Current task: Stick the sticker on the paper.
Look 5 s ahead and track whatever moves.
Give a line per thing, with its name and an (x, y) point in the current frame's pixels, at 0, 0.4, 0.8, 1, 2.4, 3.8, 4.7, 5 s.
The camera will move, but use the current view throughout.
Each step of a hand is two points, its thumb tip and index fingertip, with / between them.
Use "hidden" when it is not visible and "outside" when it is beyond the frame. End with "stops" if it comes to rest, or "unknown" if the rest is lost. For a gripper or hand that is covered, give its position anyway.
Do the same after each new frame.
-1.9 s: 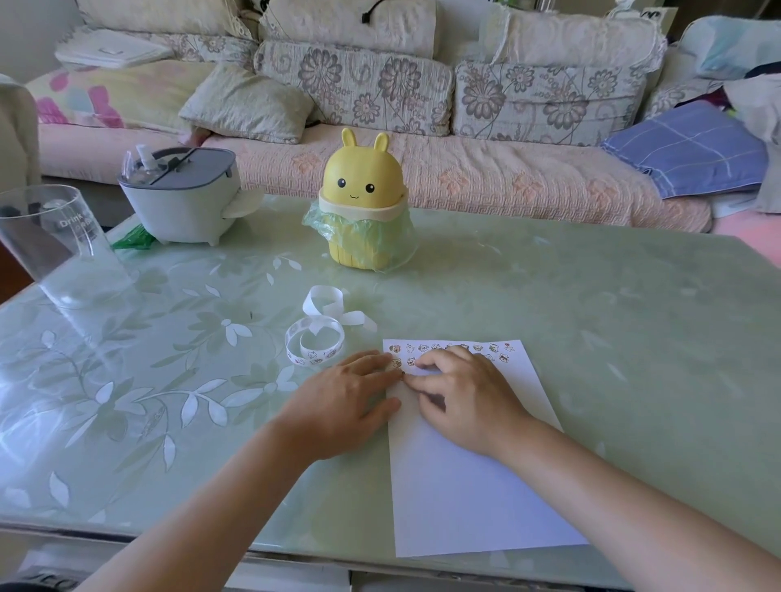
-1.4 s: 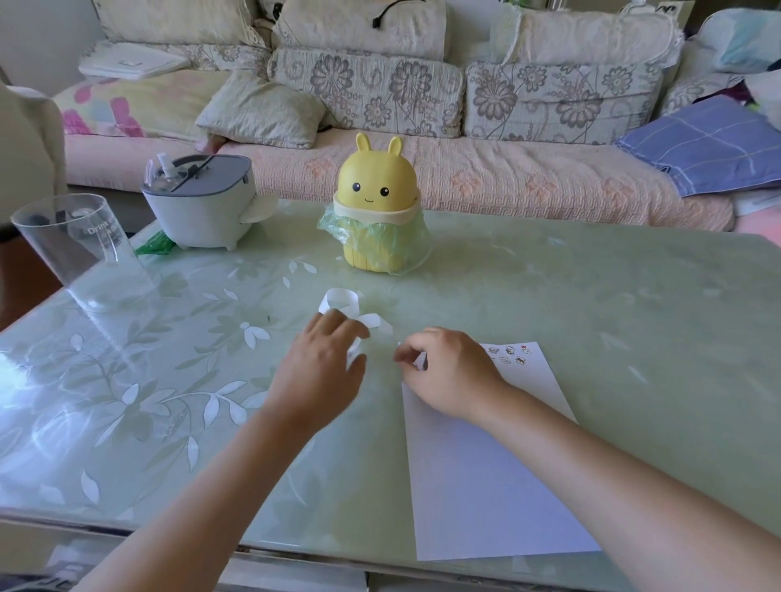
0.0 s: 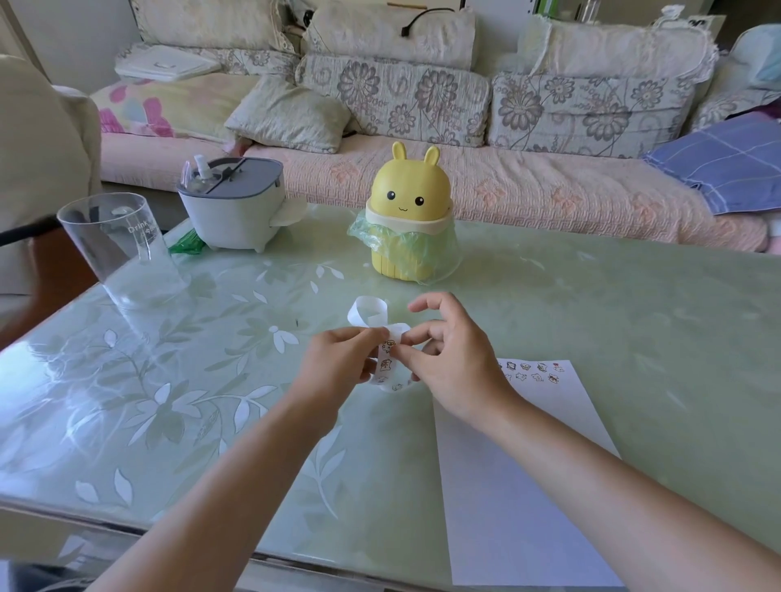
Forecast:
small cartoon sticker: hidden (393, 351) (395, 357) (394, 358) (465, 389) stops
left hand: (385, 334)/(394, 344) (389, 340)/(397, 352) (387, 346)/(397, 359) (388, 347)/(398, 359) (430, 413)/(436, 397) (463, 412)/(470, 376) (469, 423)/(474, 399) (466, 414)/(466, 393)
right hand: (391, 346)/(407, 317) (398, 352)/(391, 339) (406, 353)/(399, 350) (405, 350)/(400, 353) (465, 386)/(467, 387) (468, 378)/(474, 375) (489, 416)/(468, 388) (491, 412)/(465, 400)

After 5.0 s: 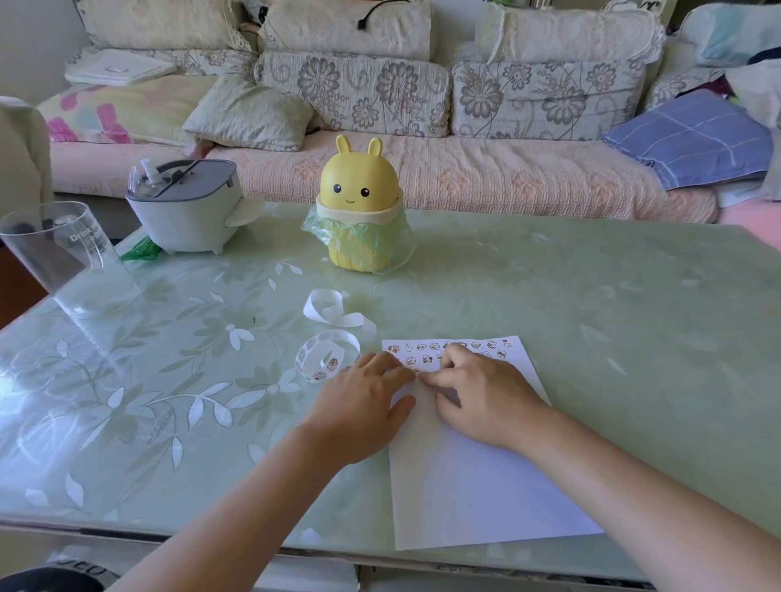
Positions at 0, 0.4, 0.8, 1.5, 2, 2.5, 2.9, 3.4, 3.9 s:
white sticker backing strip: (332, 338) (332, 338) (332, 338) (330, 344) (336, 343) (336, 347) (337, 346) (349, 349) (339, 336)
small cartoon sticker: hidden hidden hidden (334, 328) (335, 332) (335, 338) (334, 343) (369, 327) (432, 359)
left hand: (412, 393)/(416, 374) (407, 395)/(414, 384) (339, 380)/(322, 349) (344, 346)/(343, 341) (330, 329)/(341, 341) (332, 333)/(343, 340) (329, 338)/(340, 346) (325, 336)/(320, 363) (395, 335)/(403, 325)
right hand: (437, 389)/(415, 381) (422, 366)/(409, 367) (369, 349)/(362, 349) (343, 332)/(340, 321) (340, 337)/(333, 325) (341, 341)/(333, 334) (342, 345)/(338, 341) (377, 326)/(379, 328) (437, 356)/(436, 360)

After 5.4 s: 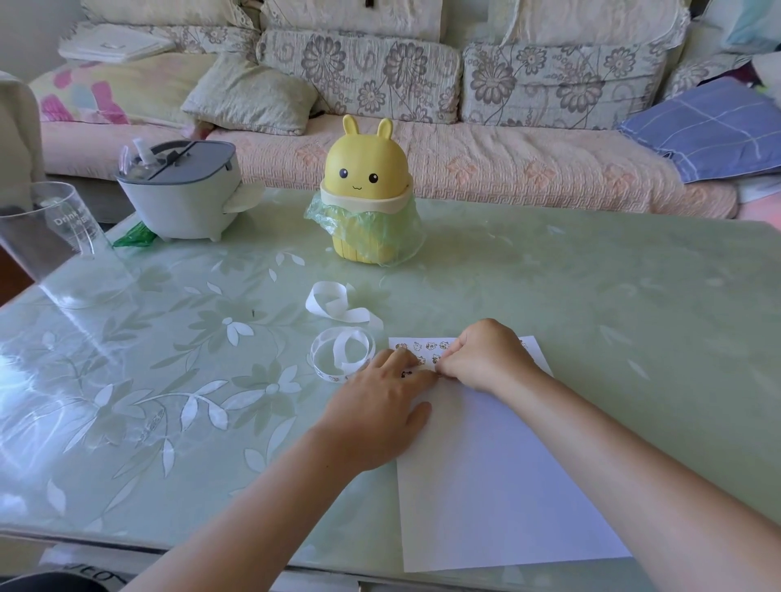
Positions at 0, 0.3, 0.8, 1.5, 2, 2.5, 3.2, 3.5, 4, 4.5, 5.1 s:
small cartoon sticker: hidden hidden hidden hidden hidden hidden (361, 329) (355, 336) (350, 341) (349, 347) (433, 340)
left hand: (427, 399)/(436, 375) (430, 394)/(437, 364) (436, 393)/(442, 356) (445, 395)/(441, 361) (427, 386)/(433, 376) (363, 380)/(353, 353) (353, 346)/(359, 336) (345, 334)/(359, 343) (343, 330)/(356, 345) (341, 339)/(351, 351) (348, 322)/(333, 332)
right hand: (448, 367)/(448, 364) (439, 359)/(458, 354) (470, 388)/(450, 376) (471, 400)/(447, 374) (455, 373)/(438, 372) (393, 347)/(384, 348) (372, 323)/(372, 319) (359, 335)/(365, 324) (357, 347)/(350, 335) (358, 350)/(355, 352) (436, 338)/(436, 327)

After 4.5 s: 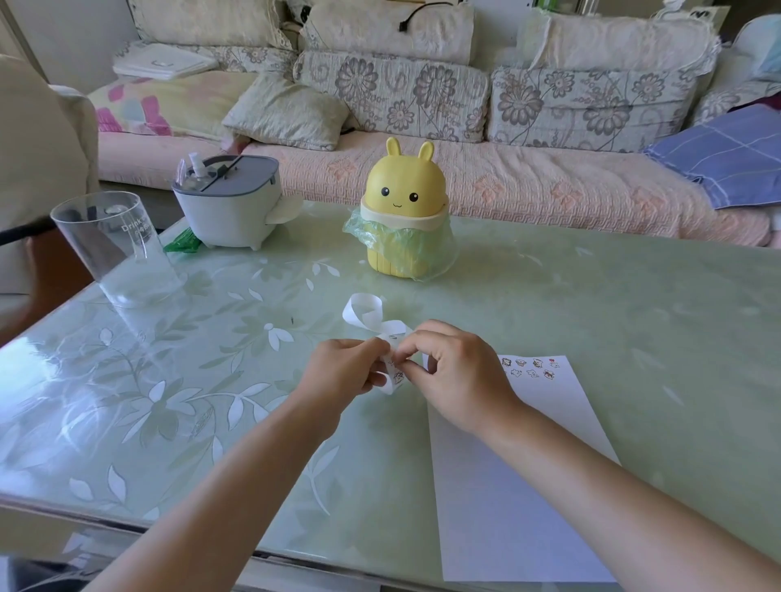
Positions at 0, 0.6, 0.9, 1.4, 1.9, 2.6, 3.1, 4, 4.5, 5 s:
white sticker backing strip: (390, 348) (412, 345) (436, 349) (436, 349) (436, 349) (436, 349) (436, 349) (436, 349) (436, 349) (402, 353)
small cartoon sticker: (392, 358) (471, 355) (490, 373) (496, 384) stops
left hand: (383, 349)/(392, 362) (389, 334)/(374, 342) (470, 372)/(476, 363) (466, 411)/(474, 399) (467, 411)/(478, 395) (472, 406)/(486, 384) (488, 413)/(482, 381) (496, 413)/(492, 398) (405, 350)/(402, 338) (384, 353)/(378, 368)
right hand: (399, 361)/(397, 363) (473, 353)/(474, 343) (494, 373)/(495, 374) (495, 383)/(500, 383) (493, 382)/(494, 387) (492, 377)/(508, 368) (510, 399)/(489, 388) (510, 400)/(499, 403) (455, 366)/(444, 360) (407, 364)/(408, 357)

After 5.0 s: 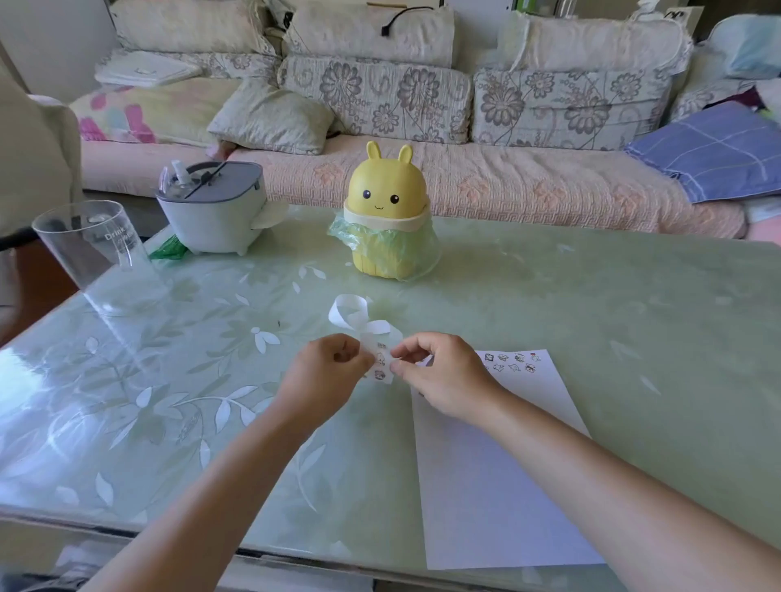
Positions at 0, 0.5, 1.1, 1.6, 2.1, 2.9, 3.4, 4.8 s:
white sticker backing strip: (378, 349) (371, 351) (384, 364) (380, 366) (389, 339) (376, 371) stops
small cartoon sticker: hidden (372, 361) (383, 362) (381, 369) (457, 343) (489, 377) (488, 384) (503, 384)
left hand: (368, 351)/(362, 367) (371, 330)/(376, 359) (374, 350)/(386, 365) (369, 351)/(381, 367) (382, 327)/(362, 330) (471, 408)/(487, 391) (470, 407)/(485, 385) (504, 410)/(500, 379)
right hand: (390, 361)/(391, 355) (374, 358)/(382, 341) (390, 366)/(382, 356) (386, 368)/(384, 368) (459, 341)/(459, 336) (492, 373)/(493, 376) (494, 377)/(494, 381) (515, 398)/(500, 384)

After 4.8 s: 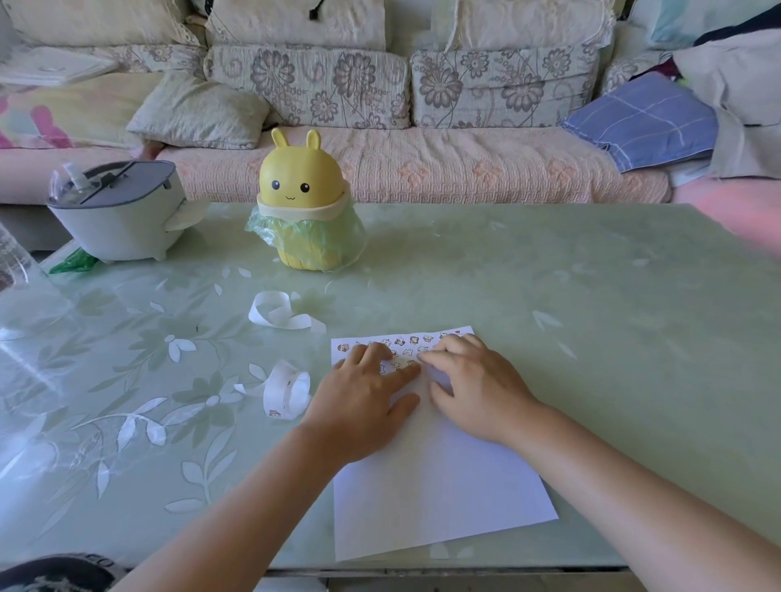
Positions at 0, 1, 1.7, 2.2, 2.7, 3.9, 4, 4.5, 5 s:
white sticker backing strip: (288, 372) (292, 372) (287, 353) (278, 352) (289, 360) (306, 355) (311, 352) (305, 350) (305, 350)
small cartoon sticker: hidden hidden (277, 367) (272, 355) (284, 347) (323, 332) (339, 331) (433, 341) (429, 358)
left hand: (416, 391)/(420, 360) (272, 376)/(262, 384) (275, 333)/(264, 372) (266, 315)/(267, 362) (274, 337)/(283, 352) (287, 336)/(280, 353) (297, 328)/(288, 324) (398, 373)/(410, 362) (412, 393)/(428, 368)
right hand: (433, 378)/(421, 366) (305, 372)/(324, 386) (278, 359)/(291, 371) (284, 334)/(289, 332) (285, 346)/(283, 334) (331, 330)/(329, 329) (343, 329)/(344, 320) (434, 338)/(435, 340) (432, 352)/(437, 357)

